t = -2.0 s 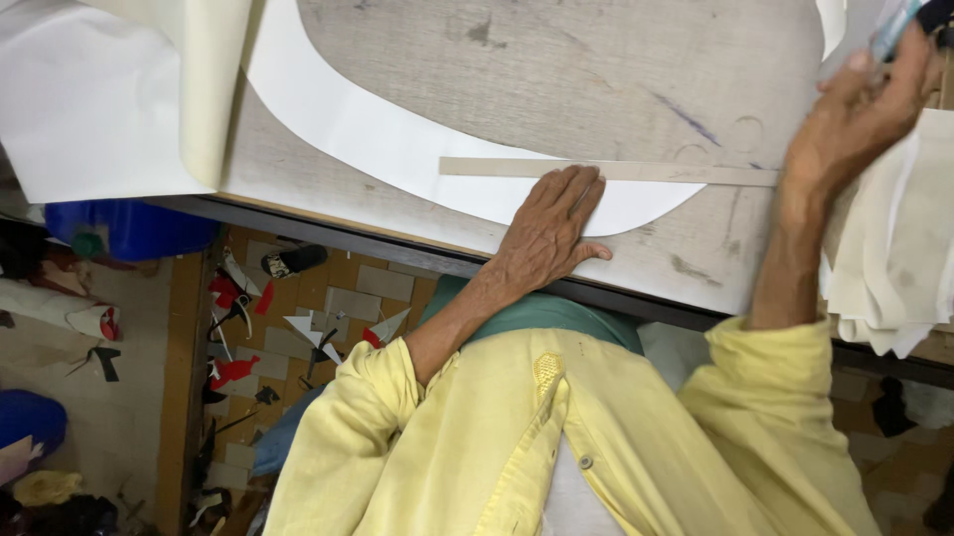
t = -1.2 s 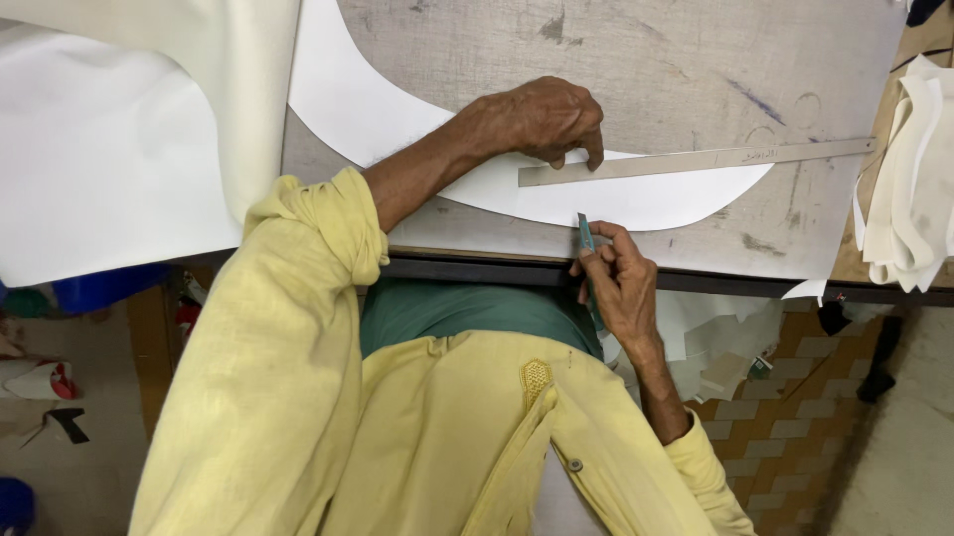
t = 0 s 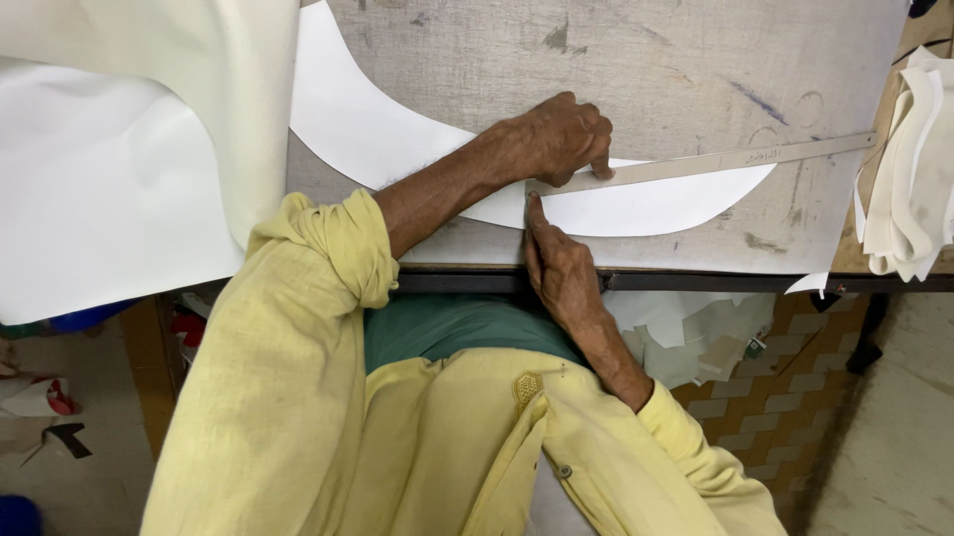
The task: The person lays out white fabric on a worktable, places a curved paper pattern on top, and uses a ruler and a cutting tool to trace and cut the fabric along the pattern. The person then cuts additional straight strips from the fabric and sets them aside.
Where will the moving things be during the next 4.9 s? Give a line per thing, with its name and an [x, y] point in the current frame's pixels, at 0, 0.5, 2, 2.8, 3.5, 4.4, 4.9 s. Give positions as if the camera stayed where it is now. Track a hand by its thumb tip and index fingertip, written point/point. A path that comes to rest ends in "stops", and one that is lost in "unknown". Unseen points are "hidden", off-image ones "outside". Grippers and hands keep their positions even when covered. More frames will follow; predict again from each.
teal utility knife: [529, 223] hidden [664, 187] [786, 167] [829, 220] [742, 195] [801, 222]
long beige ruler template: [701, 162] [700, 163] [721, 161] [688, 165] [694, 132] [483, 43] [483, 43]
left hand: [567, 165]/[599, 176] [570, 162]/[604, 170] [572, 168]/[584, 173] [569, 199]/[623, 167] [584, 142]/[584, 146] [717, 163]/[749, 158] [709, 167]/[723, 141]
right hand: [531, 240]/[532, 194] [568, 238]/[540, 196] [681, 201]/[641, 177] [803, 172]/[762, 162] [823, 228]/[814, 211] [739, 191]/[745, 169] [794, 239]/[790, 224]

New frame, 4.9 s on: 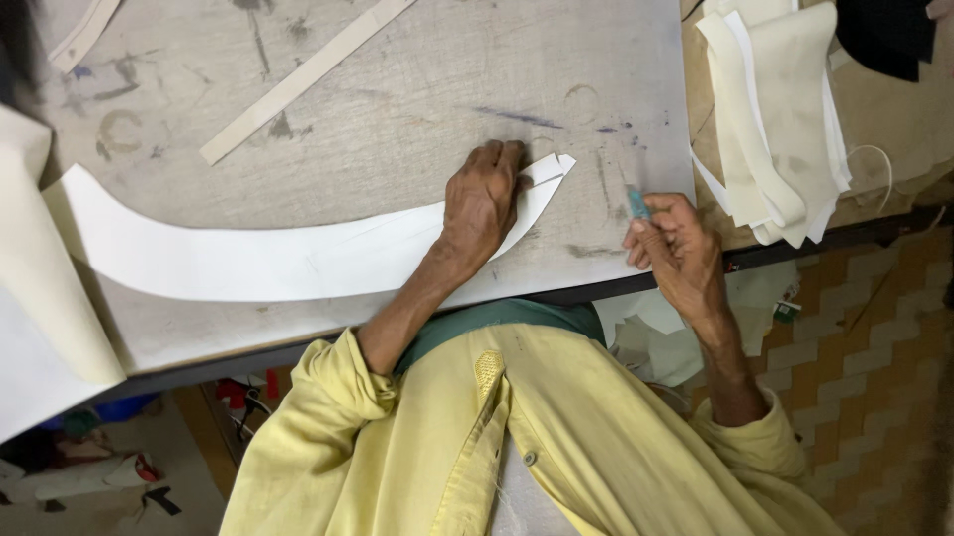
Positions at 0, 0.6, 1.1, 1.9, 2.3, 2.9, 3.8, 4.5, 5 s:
teal utility knife: [638, 210] [666, 239] [600, 232] [597, 174] [602, 178] [601, 186] [607, 173] [605, 184] [603, 181]
straight cream-white fabric strip: [528, 177] [555, 255] [464, 276] [444, 235] [444, 237] [446, 236] [453, 229] [453, 237] [454, 239]
left hand: [519, 178]/[521, 149] [519, 287]/[523, 258] [349, 316]/[360, 302] [324, 285]/[307, 272] [310, 287]/[299, 273] [334, 290]/[321, 278] [336, 297]/[329, 281] [341, 296]/[344, 281] [336, 298]/[343, 285]
right hand: [631, 231]/[631, 213] [619, 228]/[624, 229] [572, 248]/[573, 235] [566, 191]/[569, 184] [565, 190]/[570, 183] [572, 196]/[569, 189] [575, 182]/[579, 173] [574, 194]/[579, 188] [569, 190]/[576, 188]

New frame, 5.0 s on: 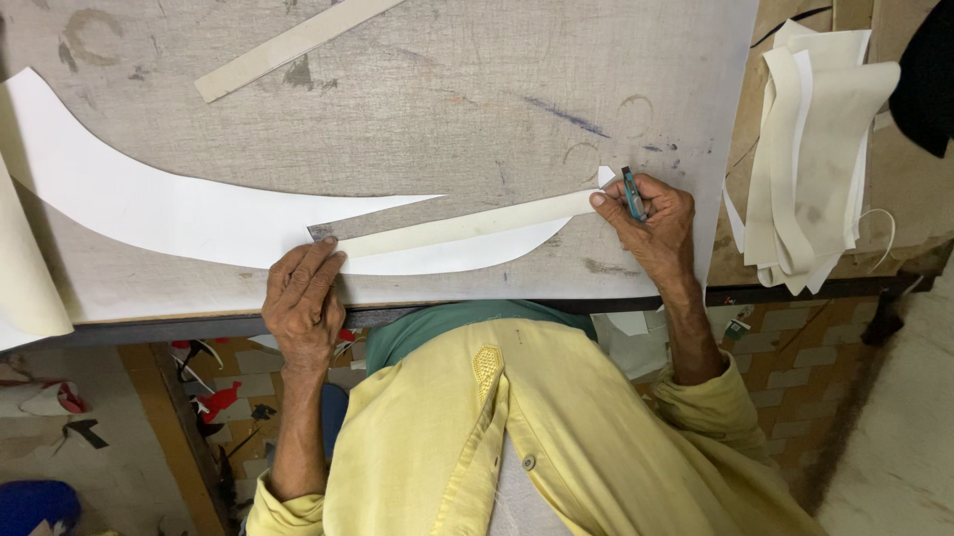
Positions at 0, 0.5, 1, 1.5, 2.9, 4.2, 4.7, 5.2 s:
teal utility knife: [632, 195] [608, 184] [629, 153] [668, 116] [562, 179] hidden [497, 343] [523, 165]
curved white fabric piece: [261, 228] [261, 228] [261, 228] [261, 228] [251, 205] [445, 203] [418, 236] [433, 217]
straight cream-white fabric strip: [468, 226] [455, 216] [455, 200] [460, 193] [441, 193] [820, 138] [424, 359] [371, 218]
left hand: [329, 267]/[340, 256] [319, 263]/[332, 248] [340, 244]/[326, 228] [373, 210]/[310, 190] [207, 182]/[191, 151] [541, 281]/[513, 186] [386, 361]/[385, 296] [332, 209]/[340, 197]
right hand: [596, 197]/[603, 196] [580, 190]/[588, 189] [592, 159]/[617, 170] [640, 121]/[668, 133] [546, 193]/[568, 181] [831, 201]/[840, 193] [478, 357]/[459, 342] [504, 183]/[506, 157]

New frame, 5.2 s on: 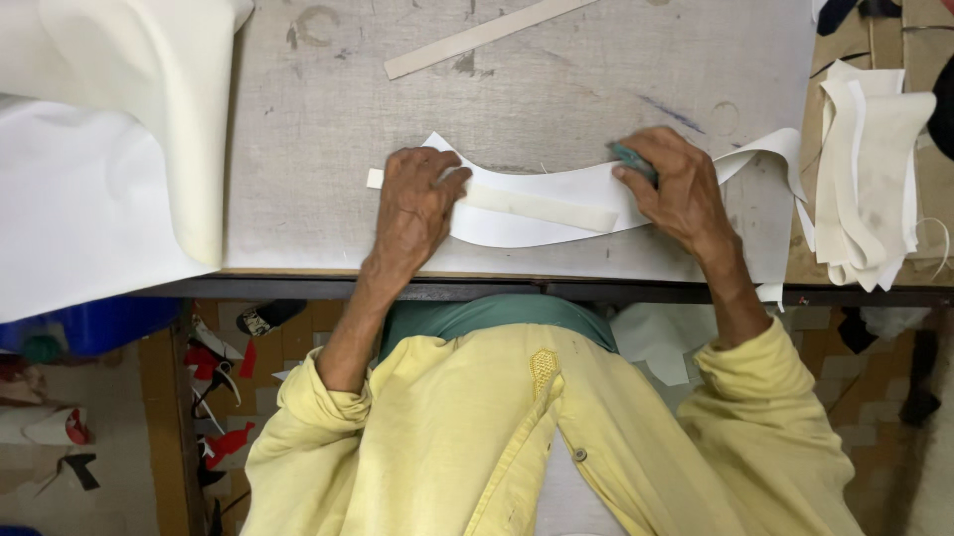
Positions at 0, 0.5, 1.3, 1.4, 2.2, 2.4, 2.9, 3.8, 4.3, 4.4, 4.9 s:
teal utility knife: [632, 159] [657, 173] [658, 251] [636, 256] [663, 191] [676, 213] [674, 222] [671, 225] [672, 219] stops
curved white fabric piece: [559, 194] [577, 196] [527, 221] stops
straight cream-white fabric strip: [495, 199] [489, 201] [520, 212] [641, 171] [518, 194] [518, 198] stops
left hand: [463, 190]/[472, 179] [519, 220]/[534, 199] [597, 222]/[600, 208] [622, 213]/[613, 200] [395, 191]/[394, 180] [394, 192]/[389, 178] [395, 194]/[392, 182] [385, 192]/[385, 180] stops
right hand: [614, 174]/[616, 154] [644, 202]/[641, 177] [653, 222]/[648, 213] [608, 251]/[611, 233] [628, 197]/[633, 197] [637, 209]/[639, 213] [645, 218]/[645, 225] stops

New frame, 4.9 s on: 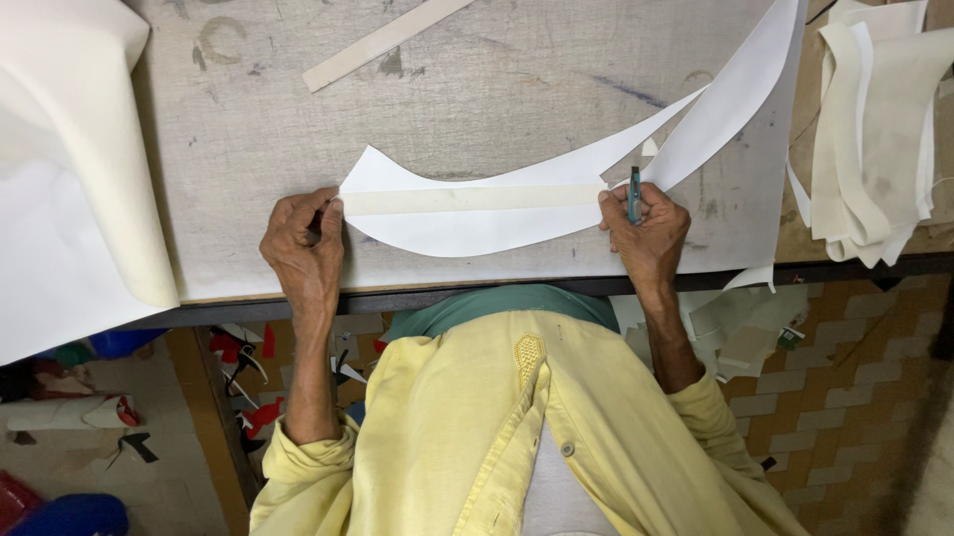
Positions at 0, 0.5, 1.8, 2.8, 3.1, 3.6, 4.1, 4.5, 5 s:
teal utility knife: [634, 195] [704, 223] [609, 300] outside [363, 106] [319, 99] [320, 73] [359, 160] [377, 168]
curled white fabric offcut: hidden hidden [718, 127] outside [748, 27] stops
left hand: [338, 205]/[332, 191] [373, 202]/[370, 187] [550, 217]/[591, 197] [434, 212]/[400, 193] [411, 206]/[357, 197] [417, 205]/[361, 199] [415, 201]/[354, 196] [421, 198]/[356, 193] [432, 199]/[350, 193]
right hand: [603, 194]/[606, 201] [687, 218]/[689, 193] [604, 293]/[608, 276] outside [374, 125]/[340, 150] [353, 155]/[327, 187] [336, 133]/[322, 149] [370, 161]/[353, 149] [371, 177]/[354, 169]

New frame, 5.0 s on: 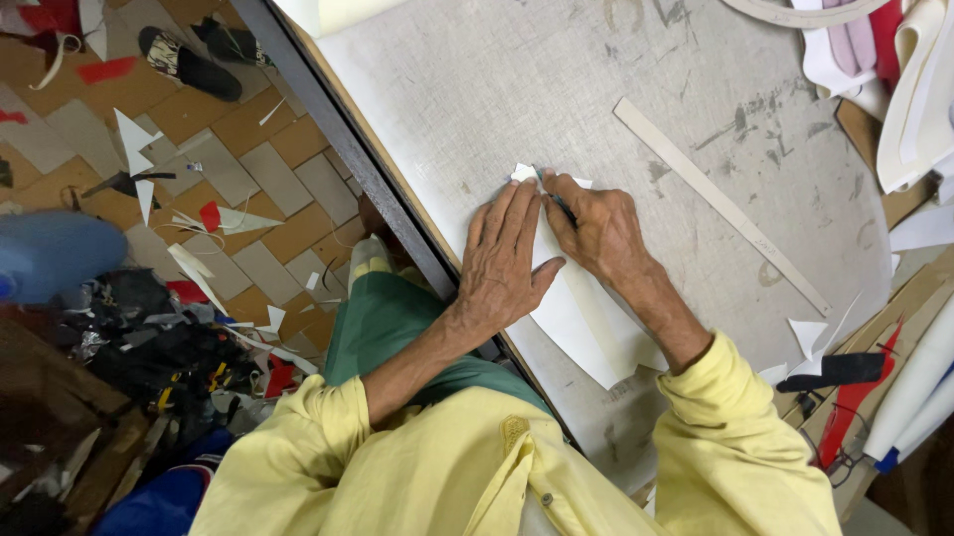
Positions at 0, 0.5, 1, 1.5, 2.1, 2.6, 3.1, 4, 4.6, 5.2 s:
teal utility knife: [560, 205] [580, 254] [602, 309] [620, 365] [653, 333] [498, 333] [565, 256] [567, 284] [580, 313] [602, 370]
straight cream-white fabric strip: [578, 278] [578, 278] [578, 278] [578, 278] [578, 278] [601, 309] [576, 243] stops
pointed white fabric offcut: hidden hidden hidden hidden [611, 308] [266, 385] [251, 229] stops
left hand: [559, 265]/[535, 195] [564, 273]/[543, 214] [582, 311]/[557, 248] [595, 340]/[569, 270] [574, 338]/[567, 268] [559, 318]/[577, 275] [512, 219]/[530, 201] [517, 216]/[534, 192] [537, 292]/[564, 251] [555, 335]/[587, 307]
right hand: [548, 202]/[547, 183] [579, 273]/[580, 264] [601, 320]/[601, 305] [621, 379]/[623, 356] [637, 327]/[648, 322] [508, 366]/[499, 326] [559, 263]/[558, 228] [563, 286]/[556, 245] [584, 334]/[576, 293] [611, 389]/[603, 354]

